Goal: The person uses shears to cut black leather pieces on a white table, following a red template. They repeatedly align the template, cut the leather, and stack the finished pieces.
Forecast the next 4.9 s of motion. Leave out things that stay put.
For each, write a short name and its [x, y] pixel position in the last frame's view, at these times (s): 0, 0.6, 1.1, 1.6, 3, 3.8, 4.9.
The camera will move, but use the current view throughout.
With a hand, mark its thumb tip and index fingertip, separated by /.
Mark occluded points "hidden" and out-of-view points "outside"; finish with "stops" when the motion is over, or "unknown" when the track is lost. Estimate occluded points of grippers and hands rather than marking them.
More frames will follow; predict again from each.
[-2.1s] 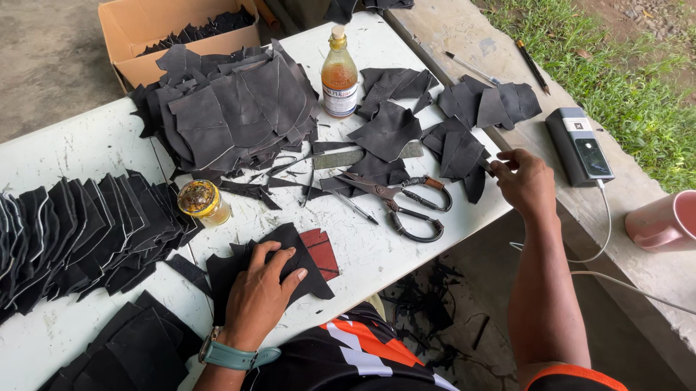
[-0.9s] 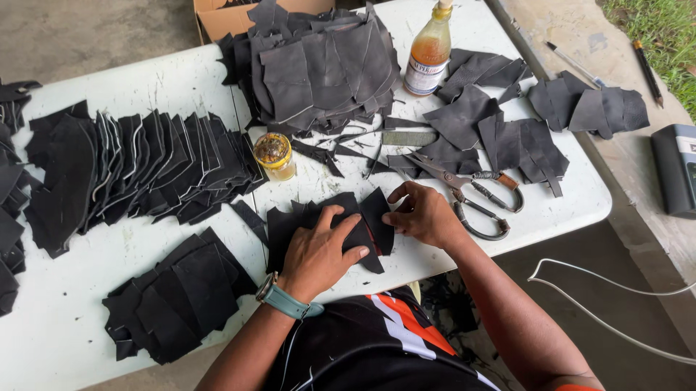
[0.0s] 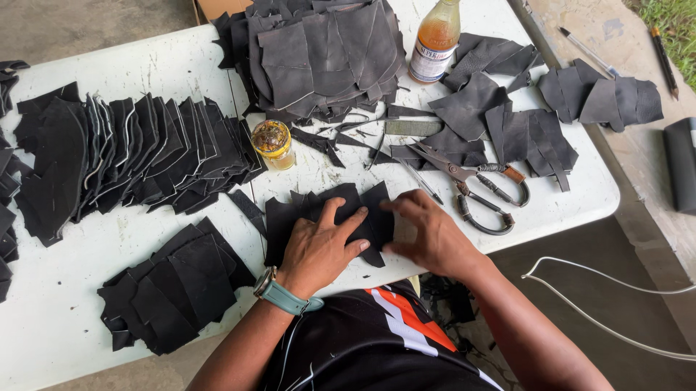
small curved black leather piece: [376, 213] [380, 213] [412, 185] stops
left hand: [366, 245]/[361, 210] [369, 246]/[358, 208] [326, 230]/[358, 206] [318, 215]/[355, 200] [324, 217]/[342, 187] [353, 255]/[331, 216] [347, 247]/[338, 224]
right hand: [386, 250]/[385, 204] [389, 210]/[398, 184] [374, 271]/[368, 243] [308, 265]/[298, 234] [371, 245]/[373, 225] [364, 245]/[366, 227] [290, 192]/[286, 167]

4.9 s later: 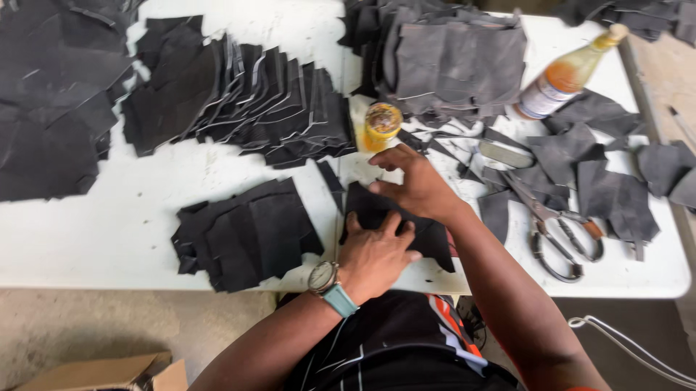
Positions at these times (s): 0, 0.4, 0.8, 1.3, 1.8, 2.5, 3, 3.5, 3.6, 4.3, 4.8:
small curved black leather piece: [494, 213] [493, 226] [484, 227] [471, 229] [450, 233] [448, 233] [449, 235] [471, 232] [479, 200] stops
black leather patchwork panel: [397, 225] [398, 225] [396, 230] [396, 230] [396, 230] [396, 230] [396, 230] [396, 233] [402, 232] [394, 240] [392, 228]
left hand: [417, 258]/[409, 232] [398, 258]/[422, 232] [439, 269]/[427, 247] [442, 271]/[438, 221] [435, 269]/[428, 225] [434, 268]/[430, 227] [430, 271]/[436, 235] [439, 267]/[429, 231] [421, 239]/[411, 205] [358, 205]/[354, 197] [354, 194]/[348, 190]
right hand: [378, 187]/[380, 162] [517, 217]/[524, 202] [491, 229]/[505, 204] [493, 221]/[490, 214] [469, 233]/[467, 218] [465, 232]/[465, 217] [468, 232]/[474, 208] [479, 227]/[493, 194] [491, 223]/[513, 188] [430, 214]/[437, 210] [423, 197]/[434, 195]

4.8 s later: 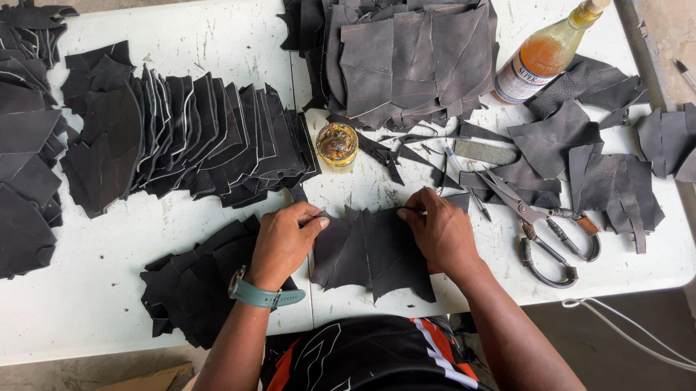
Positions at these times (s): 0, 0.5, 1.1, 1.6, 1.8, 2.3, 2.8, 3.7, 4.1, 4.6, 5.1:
small curved black leather piece: [459, 201] [459, 201] [459, 201] [459, 201] [459, 201] [457, 228] [460, 226] [425, 237] [430, 237] [430, 229] [459, 230]
black leather patchwork panel: [370, 252] [369, 251] [371, 248] [370, 252] [383, 258] [367, 254] stops
narrow black leather strip: [298, 194] [298, 194] [306, 205] [306, 209] [292, 221] stops
left hand: [325, 221]/[320, 215] [327, 220]/[319, 210] [324, 229]/[318, 199] [320, 230]/[310, 206] [374, 243]/[376, 225] [415, 271]/[406, 236] [414, 272]/[412, 241] [414, 271]/[409, 248] [429, 276]/[415, 244] stops
right hand: [401, 212]/[414, 208] [398, 214]/[411, 205] [383, 244]/[409, 216] [383, 249]/[407, 221] [383, 249]/[401, 222] [466, 238]/[486, 210] [481, 213]/[488, 209] [435, 248]/[442, 220] [446, 248]/[458, 229] [440, 251]/[439, 238] [480, 238]/[476, 224]

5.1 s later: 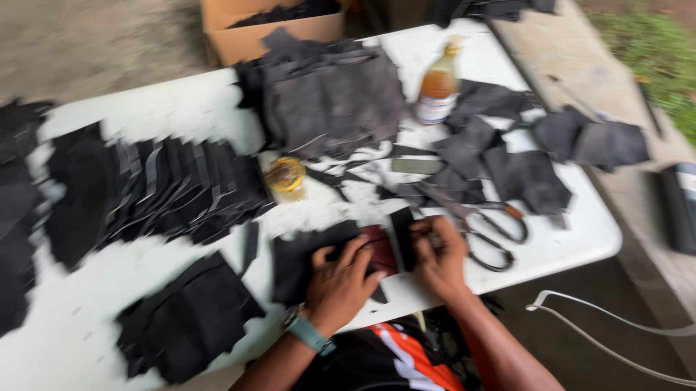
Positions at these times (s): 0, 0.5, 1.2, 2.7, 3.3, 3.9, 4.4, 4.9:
small curved black leather piece: [403, 236] [416, 237] [410, 235] [410, 238] [410, 238] [410, 238] [412, 236] [394, 225]
angular black leather scrap: [467, 148] [467, 148] [467, 148] [467, 148] [499, 139] [511, 140] stops
right hand: [422, 238]/[415, 227] [427, 235]/[423, 227] [424, 241]/[425, 228] [553, 117]/[552, 114] [515, 141]/[506, 138] [470, 175]/[465, 161] [417, 235]/[420, 208] [394, 205]/[398, 198]

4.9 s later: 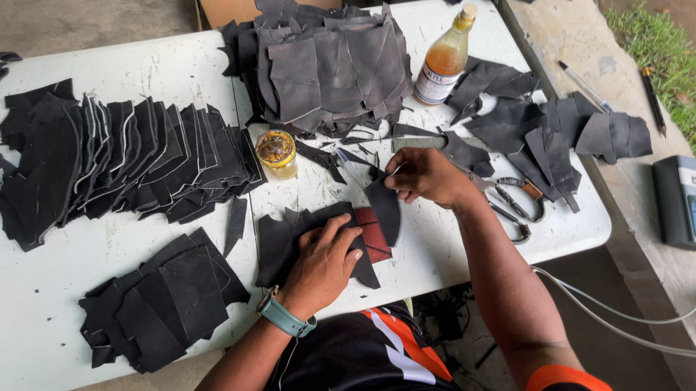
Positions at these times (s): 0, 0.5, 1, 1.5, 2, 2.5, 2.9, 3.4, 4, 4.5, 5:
small curved black leather piece: [384, 206] [371, 220] [373, 217] [375, 182] [385, 159] [418, 132] [422, 128] [425, 138] [378, 205] [376, 239] [370, 229]
large metal shears: [482, 186] [482, 186] [487, 185] [502, 192] [471, 229] [453, 230] [450, 218] [459, 205] [485, 205] [467, 217] [467, 217]
left hand: [359, 255]/[358, 231] [361, 253]/[362, 233] [371, 246]/[361, 223] [352, 175]/[345, 163] [377, 156]/[373, 133] [418, 159]/[406, 112] [423, 158]/[412, 112] [431, 173]/[418, 127] [370, 208]/[372, 178] [358, 257]/[353, 227] [354, 255]/[353, 227]
right hand: [385, 186]/[389, 179] [378, 199]/[385, 185] [495, 214]/[505, 186] [503, 220]/[514, 200] [436, 244]/[433, 259] [401, 247]/[407, 238] [401, 235]/[413, 245] [403, 220]/[412, 227] [456, 226]/[477, 211] [387, 253]/[389, 219] [374, 217]/[378, 203]

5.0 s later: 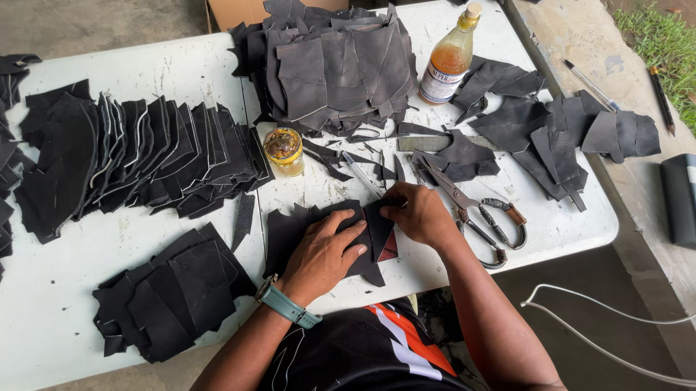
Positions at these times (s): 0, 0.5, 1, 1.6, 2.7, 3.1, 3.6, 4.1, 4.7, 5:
narrow black leather strip: [242, 219] [242, 219] [242, 219] [242, 219] [242, 219] [242, 219] [242, 219] [242, 219] [242, 208] [328, 217]
clear ballpoint pen: [362, 176] [386, 146] [395, 153] stops
notched black leather scrap: [461, 157] [461, 157] [461, 157] [461, 157] [453, 160] [461, 163] [447, 173] [453, 165] stops
left hand: [363, 250]/[363, 223] [375, 253]/[362, 224] [377, 249]/[362, 214] [376, 249]/[363, 216] [375, 249]/[363, 215] [375, 251]/[364, 217] [378, 250]/[366, 216] [373, 245]/[368, 211] [253, 214]/[242, 190] [320, 217]/[303, 185]
right hand: [383, 213]/[387, 199] [392, 190]/[392, 170] [379, 242]/[379, 204] [391, 229]/[390, 212] [464, 193]/[464, 153] [481, 187]/[477, 157] [431, 130]/[426, 118] [435, 135]/[433, 127] [468, 177]/[460, 163] [376, 224]/[373, 201]

